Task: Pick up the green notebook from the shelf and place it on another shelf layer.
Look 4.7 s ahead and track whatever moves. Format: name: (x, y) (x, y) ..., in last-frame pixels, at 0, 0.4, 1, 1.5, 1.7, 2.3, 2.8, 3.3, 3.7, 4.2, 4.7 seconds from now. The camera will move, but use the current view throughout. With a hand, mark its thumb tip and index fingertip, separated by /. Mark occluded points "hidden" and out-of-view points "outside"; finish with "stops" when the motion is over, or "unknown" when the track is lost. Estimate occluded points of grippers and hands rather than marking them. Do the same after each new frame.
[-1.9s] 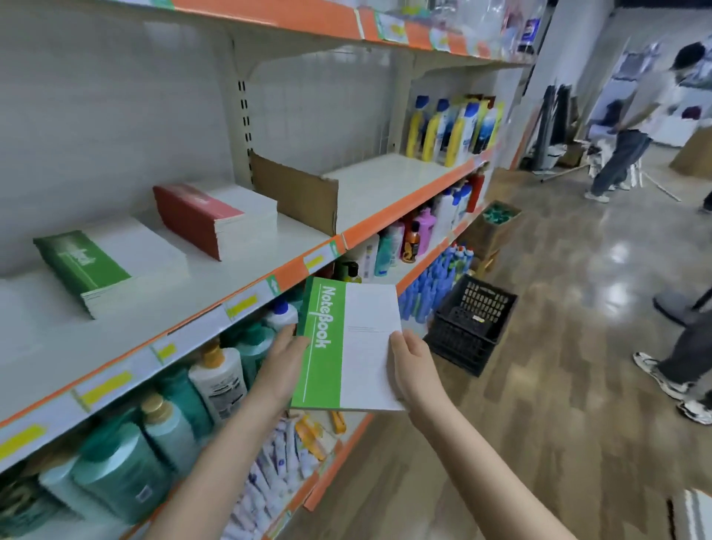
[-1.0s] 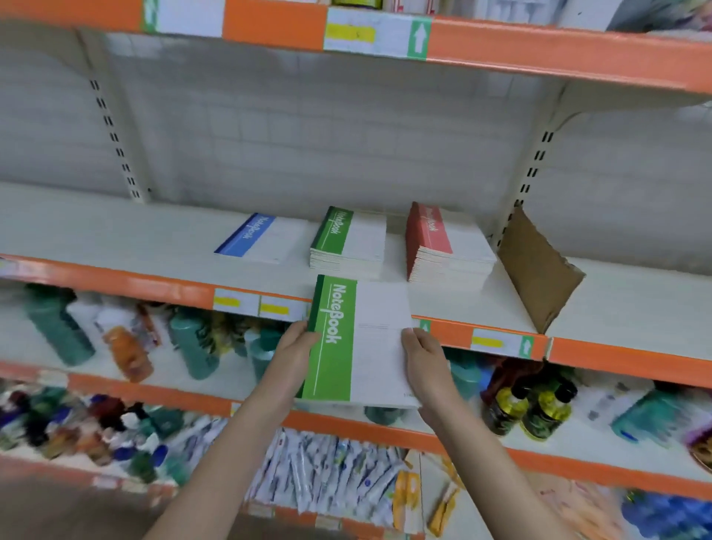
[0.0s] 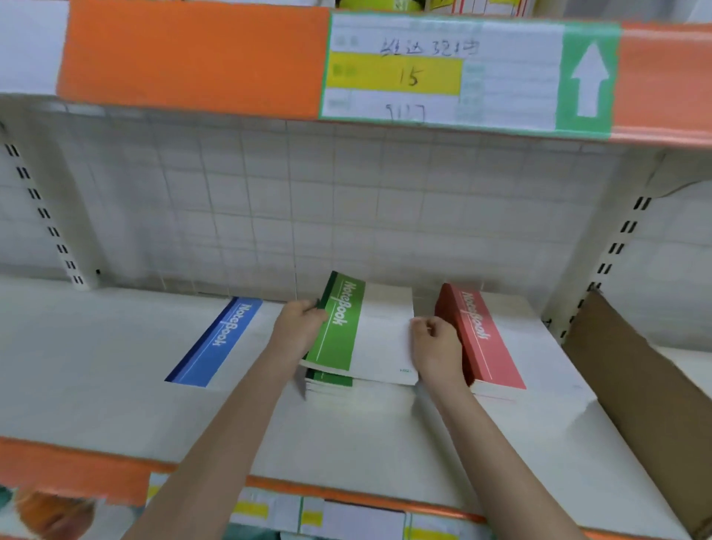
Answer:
left hand: (324, 319)/(335, 323) (328, 323)/(340, 321) (331, 332)/(349, 323) (338, 324)/(346, 324) (354, 358)/(351, 341) (340, 394)/(342, 342) (333, 400)/(336, 340) (345, 391)/(341, 328) (290, 356)/(272, 334) (154, 465)/(140, 430) outside
right hand: (420, 321)/(414, 334) (424, 326)/(411, 339) (397, 327)/(399, 331) (381, 332)/(400, 333) (354, 371)/(402, 314) (366, 398)/(410, 305) (372, 409)/(399, 300) (353, 386)/(397, 302) (337, 352)/(347, 313) (230, 454)/(222, 395) outside

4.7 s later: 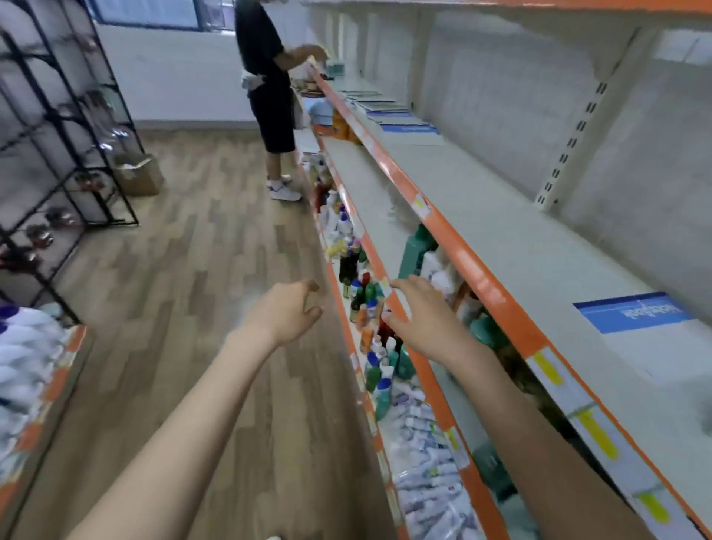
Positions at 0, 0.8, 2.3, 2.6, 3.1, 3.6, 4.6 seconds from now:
left hand: (322, 303)/(316, 283) (203, 230)/(199, 220) (255, 109)/(254, 104) (276, 103)/(278, 97) (327, 82)/(332, 76) (357, 85)/(366, 82) (359, 93)/(368, 90)
right hand: (383, 309)/(387, 279) (241, 226)/(245, 210) (271, 111)/(275, 106) (290, 102)/(295, 98) (334, 83)/(340, 78) (358, 85)/(368, 80) (363, 89)/(364, 91)

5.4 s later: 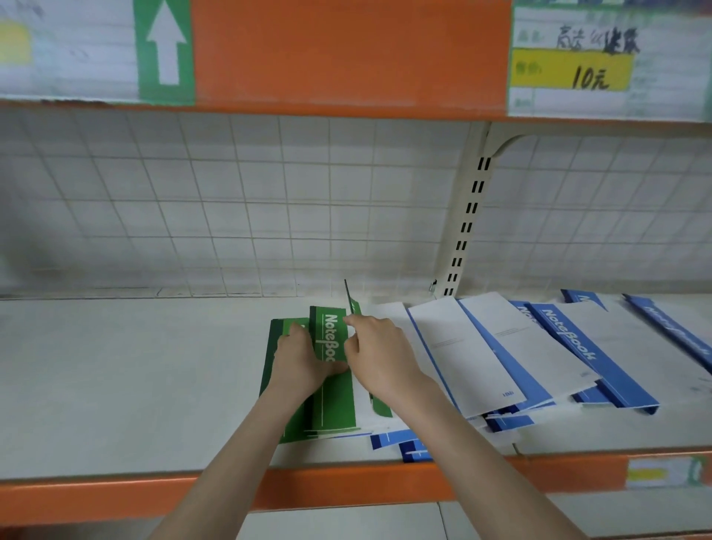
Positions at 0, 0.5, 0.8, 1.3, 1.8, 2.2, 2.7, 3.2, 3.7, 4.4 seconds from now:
bunch of green and white notebooks: (373, 363) (361, 358) (358, 357) (365, 352) (365, 353) (357, 354) (347, 353) (363, 350) (361, 345) (355, 354)
left hand: (346, 363)/(309, 339) (314, 311)/(338, 305) (335, 354)/(306, 352) (311, 322)/(335, 328) (323, 356)/(285, 347) (328, 358)/(290, 350) (300, 323)/(301, 326) (312, 322)/(305, 336) (312, 347)/(272, 330) (299, 312)/(302, 320)
right hand: (349, 328)/(342, 318) (316, 313)/(328, 317) (337, 331)/(326, 278) (317, 346)/(328, 322) (334, 331)/(319, 279) (320, 326)/(318, 294) (317, 327)/(317, 282) (324, 327)/(336, 274) (327, 314)/(337, 271) (305, 337)/(328, 278)

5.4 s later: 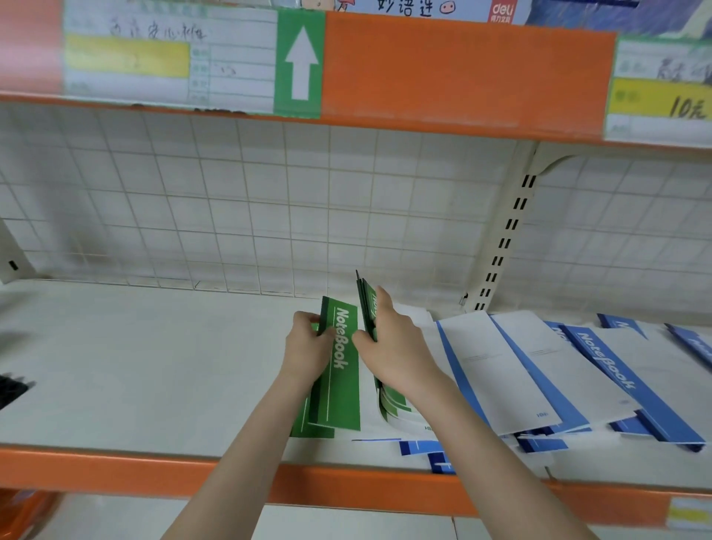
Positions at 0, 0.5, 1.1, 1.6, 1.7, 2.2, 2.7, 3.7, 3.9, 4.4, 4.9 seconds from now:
bunch of green and white notebooks: (379, 360) (394, 358) (369, 304) (364, 327) (363, 325) (354, 318) (512, 388) outside hidden hidden hidden
left hand: (329, 323)/(319, 318) (366, 302)/(380, 328) (342, 301)/(339, 284) (360, 304)/(351, 288) (360, 318)/(352, 305) (348, 320)/(340, 317) (478, 337)/(479, 346) outside outside unknown
right hand: (357, 325)/(374, 279) (355, 314)/(370, 274) (407, 276)/(404, 282) (368, 307)/(374, 298) (370, 322)/(369, 312) (380, 312)/(371, 309) (575, 388)/(550, 383) unknown

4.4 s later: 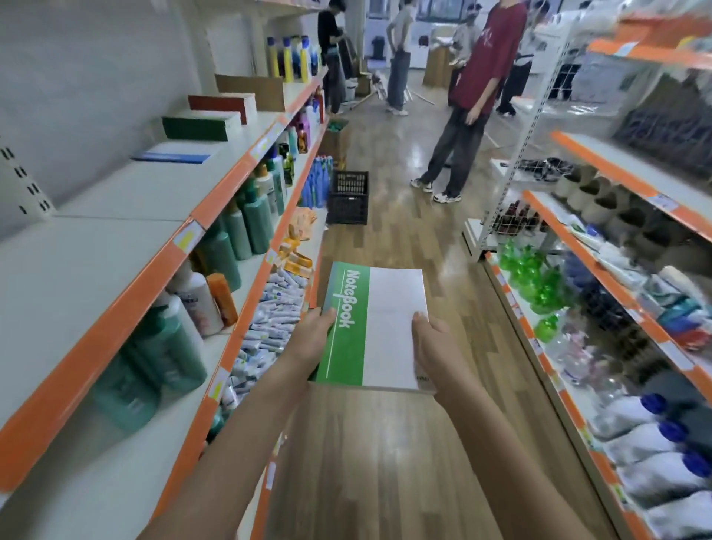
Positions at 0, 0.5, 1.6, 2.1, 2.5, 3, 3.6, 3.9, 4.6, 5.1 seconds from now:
bunch of green and white notebooks: (372, 326) (385, 238) (373, 151) (343, 135) (302, 124) (282, 129) (253, 117) (224, 105) (207, 115) (204, 118)
left hand: (332, 309)/(348, 319) (358, 225)/(370, 230) (359, 143)/(367, 141) (329, 129)/(336, 129) (289, 121)/(290, 122) (274, 125)/(268, 131) (243, 113)/(246, 116) (213, 104)/(220, 107) (190, 113)/(197, 118) (190, 118)/(195, 124)
right hand: (417, 311)/(401, 319) (418, 227)/(402, 233) (391, 144)/(383, 150) (358, 126)/(351, 132) (311, 112)/(309, 115) (284, 111)/(277, 119) (252, 103)/(250, 111) (224, 94)/(229, 99) (214, 107)/(217, 110) (210, 112)/(209, 110)

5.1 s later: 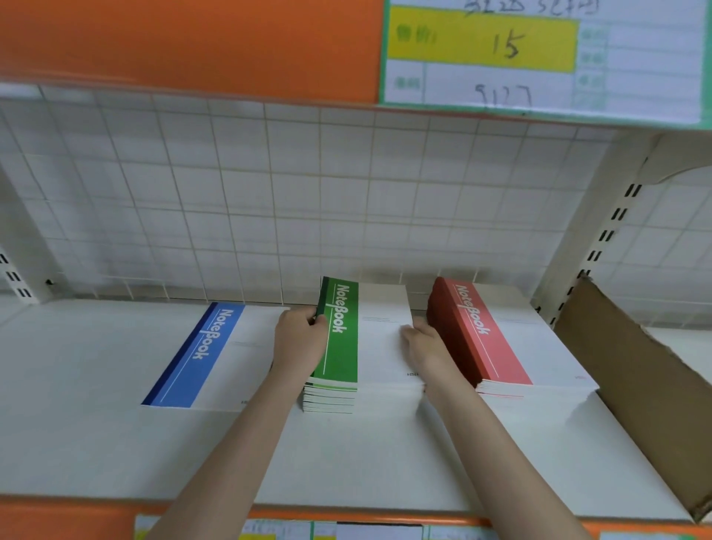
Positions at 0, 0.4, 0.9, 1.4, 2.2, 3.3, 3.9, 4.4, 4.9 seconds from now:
left hand: (316, 318)/(325, 329) (318, 313)/(334, 321) (273, 327)/(279, 328) (92, 424)/(90, 408) unknown
right hand: (406, 329)/(395, 327) (396, 321)/(402, 319) (348, 315)/(350, 288) (200, 387)/(187, 361) unknown

